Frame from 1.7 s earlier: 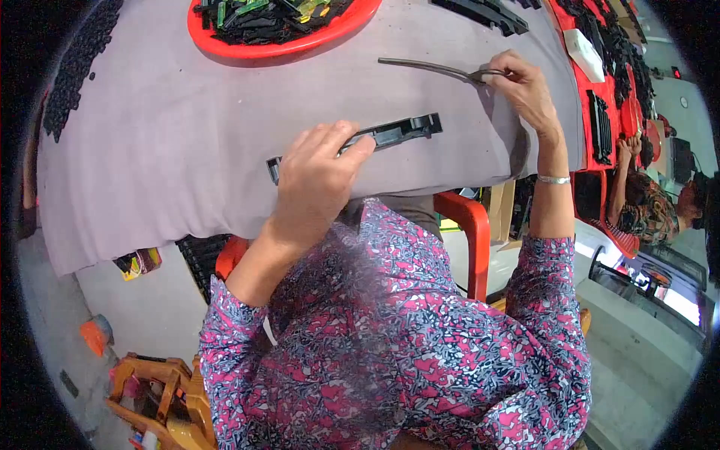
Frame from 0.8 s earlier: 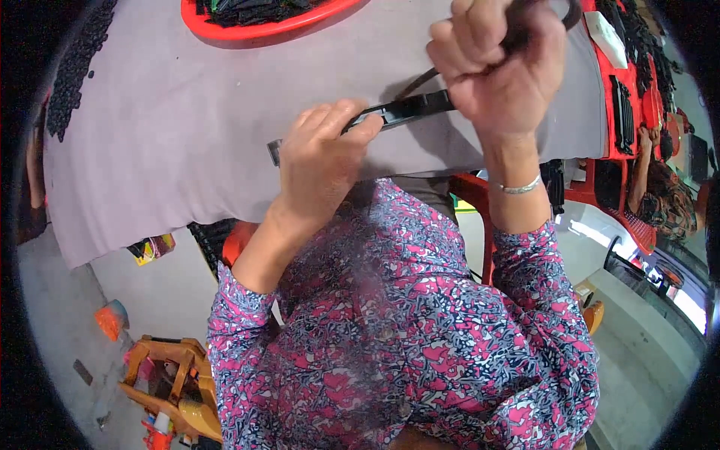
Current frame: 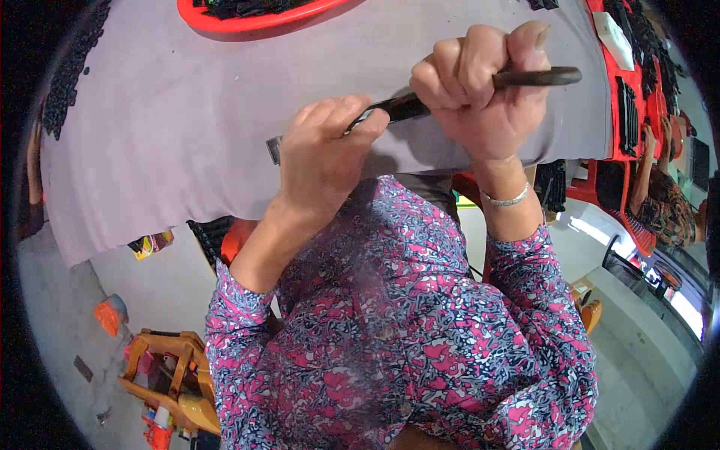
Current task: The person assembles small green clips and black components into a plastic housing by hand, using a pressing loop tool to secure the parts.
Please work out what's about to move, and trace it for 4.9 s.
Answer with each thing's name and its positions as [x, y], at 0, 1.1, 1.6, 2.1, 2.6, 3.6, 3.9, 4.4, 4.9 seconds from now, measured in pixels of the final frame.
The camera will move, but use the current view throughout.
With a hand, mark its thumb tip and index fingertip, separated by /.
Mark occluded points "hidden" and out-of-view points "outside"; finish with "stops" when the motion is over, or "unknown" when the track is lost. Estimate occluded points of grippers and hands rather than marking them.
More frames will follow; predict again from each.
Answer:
long black plastic housing: [362, 117] [364, 126] [365, 110] [356, 103] stops
metal pressing rod with loop handle: [495, 81] [469, 126] [456, 118] [471, 74] [467, 63] [473, 66] [527, 60] [469, 71] [517, 73]
left hand: [364, 135]/[378, 115] [384, 127]/[370, 122] [372, 123]/[382, 111] [367, 119]/[376, 102] [363, 122]/[375, 103] [365, 120]/[375, 103] [360, 121]/[370, 104] stops
right hand: [550, 39]/[499, 91] [484, 84]/[438, 109] [482, 77]/[445, 116] [504, 39]/[468, 79] [492, 18]/[462, 67] [502, 30]/[471, 69] [569, 21]/[548, 67] [432, 64]/[425, 59] [517, 34]/[478, 52]

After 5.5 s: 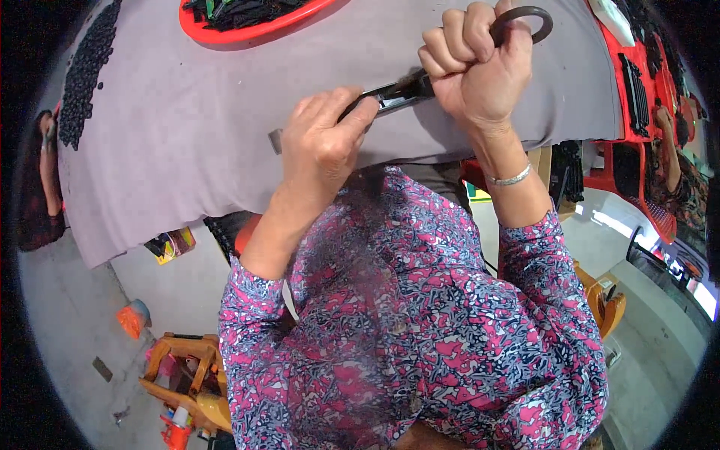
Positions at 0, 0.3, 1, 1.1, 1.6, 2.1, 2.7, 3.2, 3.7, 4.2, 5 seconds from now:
long black plastic housing: [356, 105] [354, 107] [359, 105] [366, 103] [355, 109] [361, 130] [353, 127] [360, 131] stops
metal pressing rod with loop handle: [472, 51] [467, 52] [477, 40] [473, 71] [430, 200] [524, 116] [474, 68] [475, 76] [478, 72] [446, 68] [467, 72]
left hand: [361, 121]/[372, 103] [358, 124]/[371, 104] [359, 122]/[365, 105] [361, 120]/[370, 105] [327, 111]/[340, 74] [353, 148]/[361, 108] [362, 151]/[367, 131] [369, 151]/[377, 128] [370, 150]/[380, 126] [377, 149]/[382, 128] [368, 153]/[381, 126]
right hand: [513, 6]/[484, 56] [487, 1]/[473, 57] [440, 25]/[426, 33] [436, 68]/[431, 62] [378, 204]/[372, 198] [525, 94]/[504, 127] [524, 11]/[484, 80] [535, 23]/[488, 90] [530, 18]/[486, 87] [487, 21]/[458, 73] [486, 19]/[471, 69]

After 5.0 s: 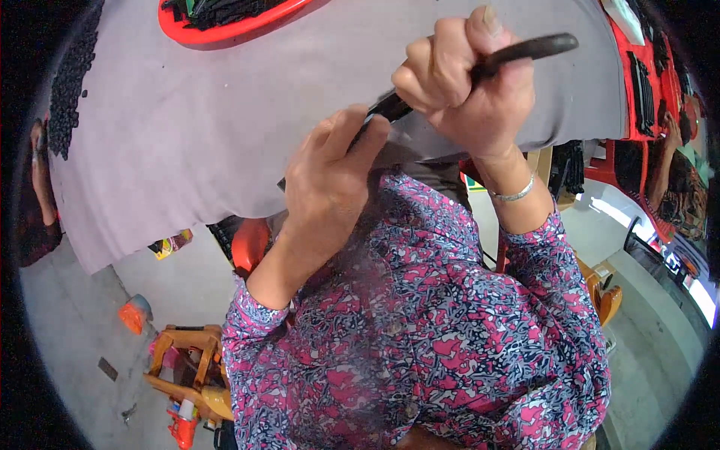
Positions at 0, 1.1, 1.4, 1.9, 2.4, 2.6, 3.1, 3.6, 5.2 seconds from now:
long black plastic housing: [362, 129] [360, 136] [357, 146] [359, 125] [357, 128] [355, 130] [352, 133] stops
metal pressing rod with loop handle: [475, 74] [428, 116] [405, 168] [471, 77] [473, 74] [468, 75] [464, 83] [458, 79] [469, 86]
left hand: [365, 151]/[379, 123] [367, 151]/[379, 126] [376, 145]/[383, 126] [364, 144]/[378, 122] [355, 144]/[378, 121] [367, 140]/[369, 121] [360, 146]/[374, 126] [344, 145]/[362, 123] [355, 145]/[367, 125]
right hand: [499, 17]/[479, 70] [421, 76]/[410, 113] [375, 161]/[350, 136] [484, 25]/[466, 86] [487, 21]/[469, 81] [484, 23]/[466, 85] [478, 35]/[455, 87] [473, 45]/[449, 94] [466, 32]/[452, 103]

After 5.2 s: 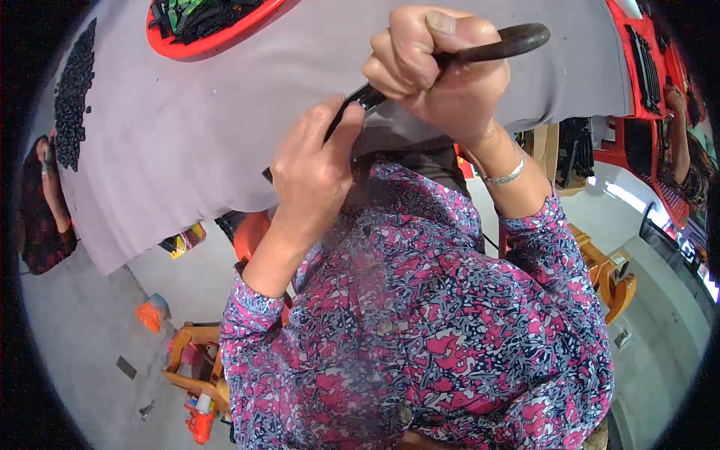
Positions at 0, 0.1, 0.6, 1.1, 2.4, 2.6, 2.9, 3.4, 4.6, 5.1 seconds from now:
long black plastic housing: [338, 118] [337, 120] [337, 122] [340, 112] [371, 84] [372, 85] [360, 103] [350, 113] stops
metal pressing rod with loop handle: [444, 60] [445, 61] [439, 70] [514, 25] [437, 42] [447, 77] [435, 110] [462, 100] [448, 93] [465, 41]
left hand: [345, 133]/[355, 112] [346, 133]/[356, 112] [344, 135]/[356, 114] [340, 131]/[353, 108] [390, 170]/[367, 115] [353, 129]/[322, 88] [376, 125]/[343, 76] [334, 130]/[340, 93] [358, 126]/[361, 103] [357, 128]/[361, 108]
right hand: [432, 3]/[429, 79] [429, 3]/[429, 79] [427, 12]/[432, 87] outside/[523, 28] [385, 49]/[402, 48] [398, 77]/[407, 84] [390, 109]/[384, 116] [411, 88]/[403, 84] [403, 75]/[396, 89] outside/[470, 46]

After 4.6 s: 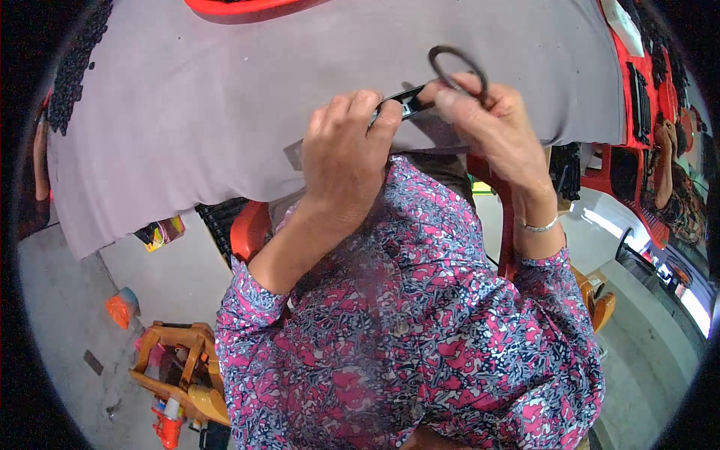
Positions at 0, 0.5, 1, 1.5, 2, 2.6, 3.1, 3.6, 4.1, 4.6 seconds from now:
long black plastic housing: [377, 112] [377, 116] [376, 120] [379, 119] [379, 123] [380, 127] [386, 130] [386, 138] [375, 130] [367, 121]
metal pressing rod with loop handle: [484, 112] [521, 70] [514, 76] [514, 81] [513, 84] [506, 111] [482, 146] [518, 124] [507, 91] [495, 76]
left hand: [384, 131]/[393, 107] [383, 133]/[393, 113] [386, 136]/[397, 114] [387, 139]/[397, 115] [389, 140]/[400, 118] [394, 134]/[396, 118] [398, 149]/[407, 125] [388, 158]/[403, 134] [377, 146]/[394, 127] [374, 132]/[388, 118]
right hand: [447, 87]/[430, 100] [591, 43]/[526, 75] [567, 40]/[513, 78] [570, 48]/[516, 82] [568, 52]/[507, 90] [555, 63]/[498, 116] [504, 121]/[483, 136] [561, 73]/[510, 129] [539, 51]/[502, 101] [522, 38]/[491, 83]

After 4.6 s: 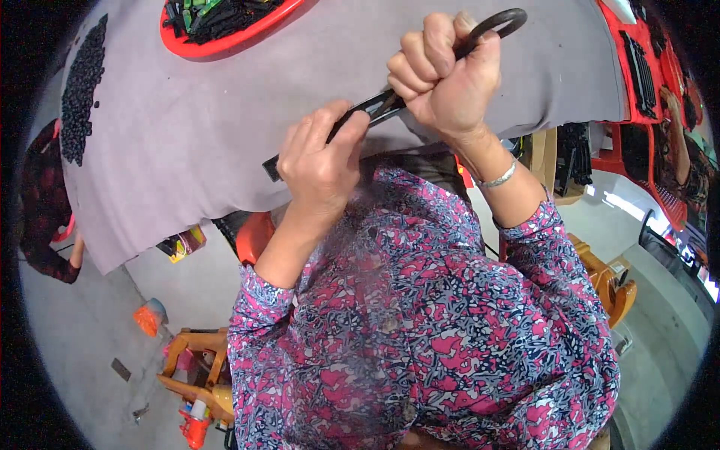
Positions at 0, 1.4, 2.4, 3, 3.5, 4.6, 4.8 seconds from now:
long black plastic housing: [343, 120] [344, 120] [339, 111] [338, 114] [345, 102] stops
metal pressing rod with loop handle: [452, 56] [455, 57] [456, 44] [454, 47] [449, 30] [456, 21] [456, 21]
left hand: [352, 130]/[360, 115] [352, 131]/[362, 116] [348, 125]/[359, 105] [347, 126]/[358, 110] [349, 120]/[356, 98] [341, 123]/[330, 96] [336, 122]/[326, 93]
right hand: [472, 12]/[450, 64] [482, 29]/[450, 72] [490, 23]/[453, 61] outside/[445, 53] outside/[451, 24] [382, 109]/[392, 88] [369, 102]/[379, 88]

